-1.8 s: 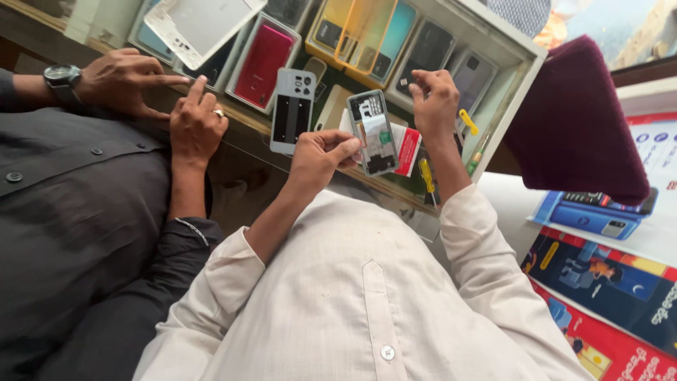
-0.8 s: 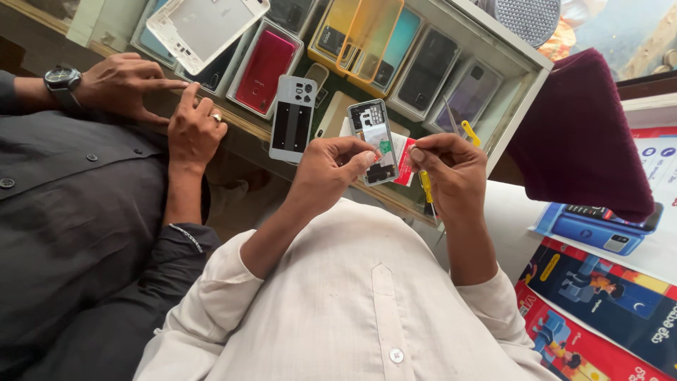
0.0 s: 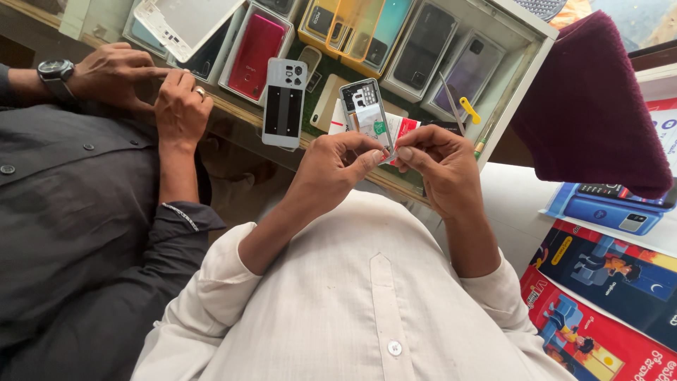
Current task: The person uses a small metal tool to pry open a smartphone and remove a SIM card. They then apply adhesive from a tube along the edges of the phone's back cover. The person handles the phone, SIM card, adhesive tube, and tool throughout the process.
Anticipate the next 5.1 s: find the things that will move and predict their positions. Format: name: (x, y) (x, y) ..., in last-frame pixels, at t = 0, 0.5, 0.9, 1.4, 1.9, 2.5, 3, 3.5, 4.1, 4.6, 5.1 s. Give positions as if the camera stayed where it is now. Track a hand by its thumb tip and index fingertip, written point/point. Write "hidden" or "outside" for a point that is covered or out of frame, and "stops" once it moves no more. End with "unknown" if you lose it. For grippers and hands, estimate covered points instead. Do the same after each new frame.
SIM card: (395, 152) (396, 152) (397, 157) (403, 161) (406, 164) (403, 158) (401, 153) (389, 150) (375, 143) hidden hidden
SIM tray: (387, 158) (391, 157) (396, 160) (403, 164) (405, 166) (402, 160) (399, 157) (389, 153) (375, 146) hidden hidden
left hand: (379, 155)/(382, 152) (385, 156)/(391, 152) (395, 165)/(397, 156) (403, 167)/(402, 158) (404, 171)/(401, 162) (403, 164)/(399, 159) (401, 159)/(401, 157) (391, 157)/(390, 150) (377, 151)/(375, 148) (371, 136)/(371, 140) (375, 141)/(373, 143)
right hand: (404, 149)/(401, 141) (412, 147)/(410, 141) (404, 157)/(404, 150) (409, 159)/(404, 158) (410, 159)/(408, 166) (407, 154)/(406, 160) (415, 146)/(405, 151) (394, 148)/(393, 152) (383, 141)/(380, 143) (378, 132)/(375, 134) (381, 136)/(377, 138)

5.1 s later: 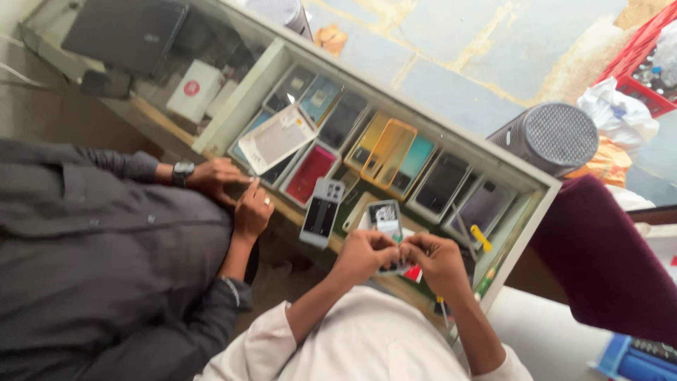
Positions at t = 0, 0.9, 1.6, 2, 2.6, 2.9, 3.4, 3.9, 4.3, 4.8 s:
smartphone with open back: (387, 233) (387, 233) (387, 233) (388, 234) (382, 228) (373, 260) (356, 303) (356, 304) (361, 302) (360, 297)
SIM card: hidden (416, 235) (431, 242) (448, 246) (453, 253) (455, 251) (416, 266) (406, 270) (411, 270) (413, 262)
SIM tray: hidden (417, 237) (431, 244) (449, 247) (454, 254) (457, 252) (419, 267) (409, 271) (413, 272) (414, 264)
left hand: (398, 251)/(396, 253) (405, 235)/(409, 238) (387, 239)/(382, 240) (410, 241)/(364, 201) (389, 236)/(366, 207) (356, 242)/(399, 248) (345, 276)/(400, 322) (349, 280)/(403, 328) (357, 279)/(405, 332) (355, 271)/(406, 325)
right hand: (404, 248)/(402, 249) (418, 243)/(424, 230) (428, 248)/(433, 242) (451, 255)/(456, 245) (455, 264)/(462, 252) (459, 259)/(463, 247) (430, 269)/(425, 260) (422, 275)/(413, 264) (423, 280)/(415, 268) (425, 268)/(412, 237)

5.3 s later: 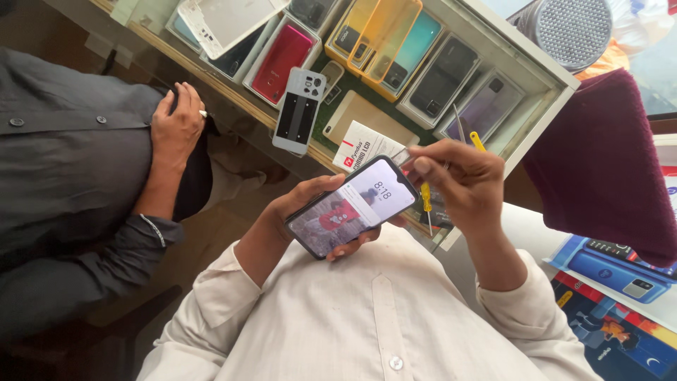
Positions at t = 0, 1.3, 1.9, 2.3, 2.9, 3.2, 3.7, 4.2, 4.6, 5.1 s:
smartphone with open back: (351, 207) (347, 184) (351, 151) (350, 153) (338, 145) (336, 152) (345, 145) (355, 147) (370, 149) (372, 152)
left hand: (339, 173)/(393, 223) (334, 153)/(386, 184) (322, 125)/(394, 149) (317, 114)/(392, 156) (308, 108)/(385, 144) (306, 116)/(381, 152) (317, 117)/(384, 148) (356, 129)/(385, 132) (371, 148)/(375, 141) (340, 155)/(342, 149)
right hand: (418, 163)/(413, 154) (405, 127)/(391, 122) (337, 189)/(397, 121) (420, 154)/(464, 115) (411, 168)/(422, 146) (398, 181)/(409, 162) (427, 191)/(434, 175) (385, 184)/(399, 161) (363, 188)/(396, 143) (382, 179)/(393, 129)

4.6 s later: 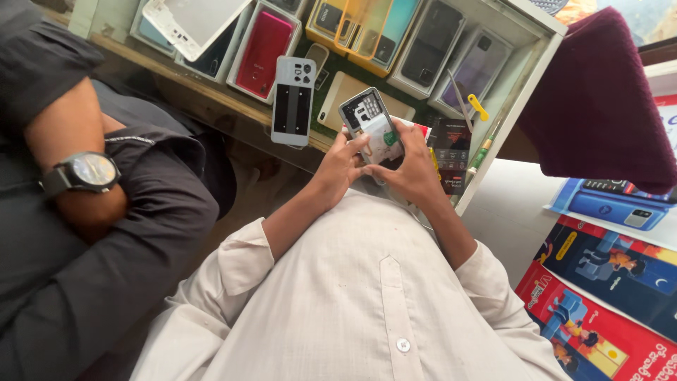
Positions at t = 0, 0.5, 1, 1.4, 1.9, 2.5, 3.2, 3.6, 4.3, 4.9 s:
gray phone back cover: (293, 101) (293, 101) (293, 99) (288, 101) (294, 110) (289, 136) (390, 284) outside outside outside
yellow screwdriver: hidden hidden (431, 165) (457, 127) stops
left hand: (369, 128)/(370, 120) (339, 140)/(338, 133) (310, 127)/(260, 86) (300, 123)/(247, 84) (301, 138)/(270, 104) (281, 153)/(281, 147) (334, 266)/(348, 271) outside outside outside
right hand: (366, 169)/(392, 118) (382, 157)/(386, 104) (426, 173)/(436, 149) (444, 132)/(458, 113) (422, 157)/(428, 151) (349, 204)/(352, 198) (371, 295)/(370, 291) outside outside unknown

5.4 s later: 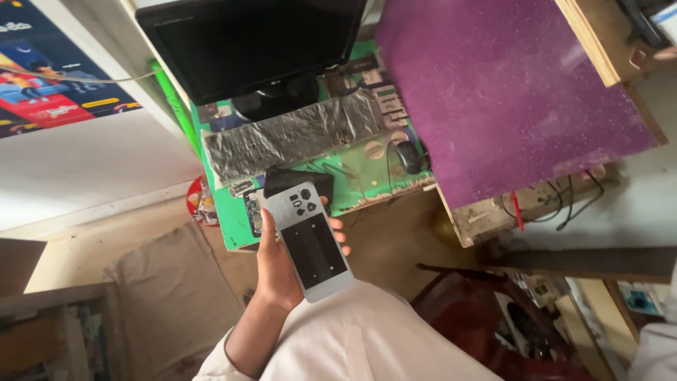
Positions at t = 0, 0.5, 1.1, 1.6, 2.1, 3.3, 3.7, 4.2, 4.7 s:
gray phone back cover: (308, 241) (244, 257) outside outside outside outside outside outside outside
red and white adhesive box: hidden (394, 191) (30, 331) outside outside outside outside outside outside
left hand: (261, 209)/(325, 200) (194, 242)/(255, 217) outside/(27, 358) outside outside outside outside outside outside
right hand: (613, 83)/(652, 61) (420, 160)/(460, 118) (95, 256)/(87, 231) outside outside outside outside outside outside

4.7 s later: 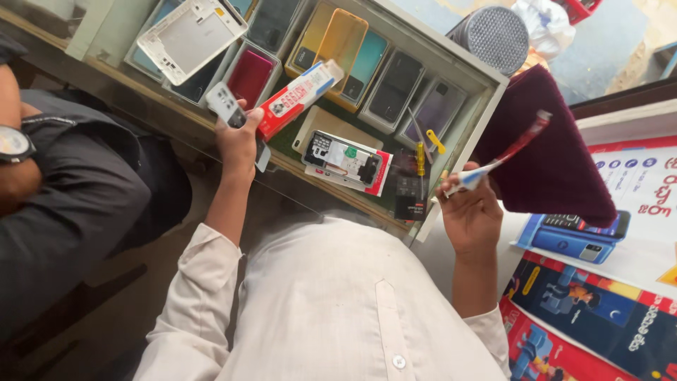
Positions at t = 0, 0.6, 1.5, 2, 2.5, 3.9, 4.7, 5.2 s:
gray phone back cover: (238, 127) (282, 147) (322, 119) (278, 125) (269, 141) (327, 147) (361, 97) (352, 132)
red and white adhesive tube: (495, 161) (458, 165) (384, 173) (356, 174) (350, 196) (405, 167) (497, 183) (498, 166)
left hand: (261, 100)/(247, 89) (271, 123)/(290, 115) (299, 101)/(316, 95) (258, 100)/(270, 123) (254, 115)/(268, 128) (289, 120)/(311, 121) (357, 57)/(362, 55) (330, 105)/(364, 88)
right hand: (487, 180)/(470, 165) (468, 157)/(435, 155) (381, 167)/(371, 147) (457, 146)/(445, 138) outside (419, 154)/(409, 144) (492, 168)/(471, 155) (492, 154)/(457, 146)

